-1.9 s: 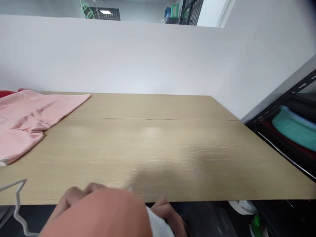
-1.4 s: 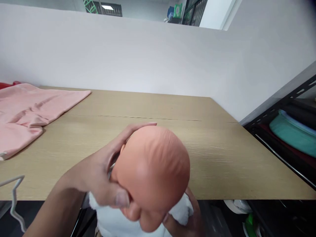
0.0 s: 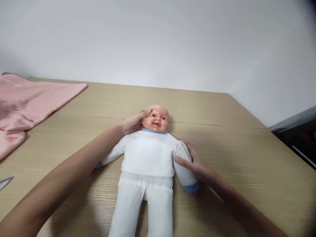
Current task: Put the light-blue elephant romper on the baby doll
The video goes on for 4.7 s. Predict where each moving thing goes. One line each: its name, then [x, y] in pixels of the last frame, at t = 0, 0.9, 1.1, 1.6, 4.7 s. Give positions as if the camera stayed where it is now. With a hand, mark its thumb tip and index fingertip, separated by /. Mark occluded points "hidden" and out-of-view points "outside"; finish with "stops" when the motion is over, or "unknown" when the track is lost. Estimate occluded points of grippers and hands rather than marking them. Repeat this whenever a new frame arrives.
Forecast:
baby doll in white clothes: [148, 165] [152, 139] [152, 135] [151, 135] [152, 139]
left hand: [153, 107]/[158, 116] [158, 96]/[159, 104] [158, 94]/[160, 104] [158, 94]/[161, 102] [99, 212]/[99, 207]
right hand: [174, 156]/[175, 140] [180, 147]/[183, 134] [181, 146]/[184, 133] [181, 146]/[184, 134] outside/[184, 227]

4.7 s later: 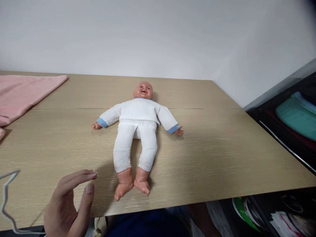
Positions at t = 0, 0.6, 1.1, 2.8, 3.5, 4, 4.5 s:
light-blue elephant romper: hidden [181, 221] [156, 128] [147, 108] [141, 109] [141, 114] [136, 114]
left hand: [92, 184]/[91, 179] outside/[174, 178] [140, 109]/[140, 108] [137, 105]/[139, 87] [135, 109]/[133, 103] [127, 99]/[125, 106] unknown
right hand: [176, 206]/[170, 189] [189, 203]/[185, 184] [156, 129]/[149, 94] [166, 102]/[166, 86] unknown

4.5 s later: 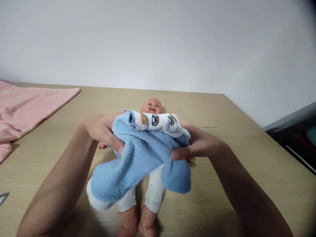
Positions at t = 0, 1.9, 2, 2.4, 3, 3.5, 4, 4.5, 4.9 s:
light-blue elephant romper: [147, 150] [154, 137] [152, 143] [132, 173] outside [132, 232] [134, 236] [137, 220] [141, 214]
right hand: [171, 160]/[160, 144] [162, 144]/[149, 132] [159, 160]/[145, 142] [139, 190]/[137, 186] outside [133, 221]/[138, 215] [143, 235]/[134, 202] [143, 219]/[137, 190] [142, 212]/[139, 195]

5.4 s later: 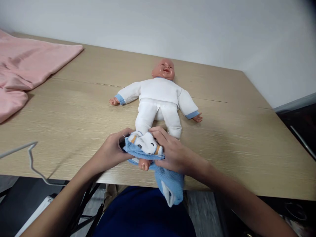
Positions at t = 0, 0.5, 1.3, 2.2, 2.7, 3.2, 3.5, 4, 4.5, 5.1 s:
light-blue elephant romper: [153, 156] [155, 146] [164, 148] [174, 147] [173, 143] [175, 139] [173, 140] [176, 148] [179, 156] [180, 150]
left hand: [140, 152]/[138, 140] [141, 149]/[137, 145] [140, 133]/[143, 116] [169, 156]/[179, 145] [172, 141]/[177, 140] [166, 151]/[175, 146] [174, 153]/[170, 150] [171, 152]/[179, 142] [171, 146]/[181, 135] [180, 146]/[191, 127]
right hand: [154, 156]/[144, 140] [154, 152]/[159, 141] [181, 138]/[184, 135] [184, 142]/[186, 147] [188, 138]/[180, 142] [192, 144]/[184, 147] [181, 160]/[172, 142] [183, 152]/[180, 139] [187, 166]/[190, 163] [188, 156]/[191, 154]

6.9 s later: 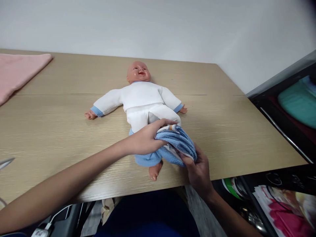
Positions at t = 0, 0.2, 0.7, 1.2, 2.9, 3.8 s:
light-blue elephant romper: [168, 145] [169, 148] [173, 155] [173, 154] [166, 138] [157, 132]
left hand: [169, 141]/[178, 124] [167, 143]/[176, 124] [168, 149]/[174, 124] [171, 152]/[185, 125] [170, 146]/[171, 142] [132, 127]/[131, 126]
right hand: [179, 151]/[177, 148] [179, 154]/[177, 149] [182, 162]/[181, 159] [180, 165]/[181, 163] [183, 130]/[181, 129] [167, 107]/[167, 113]

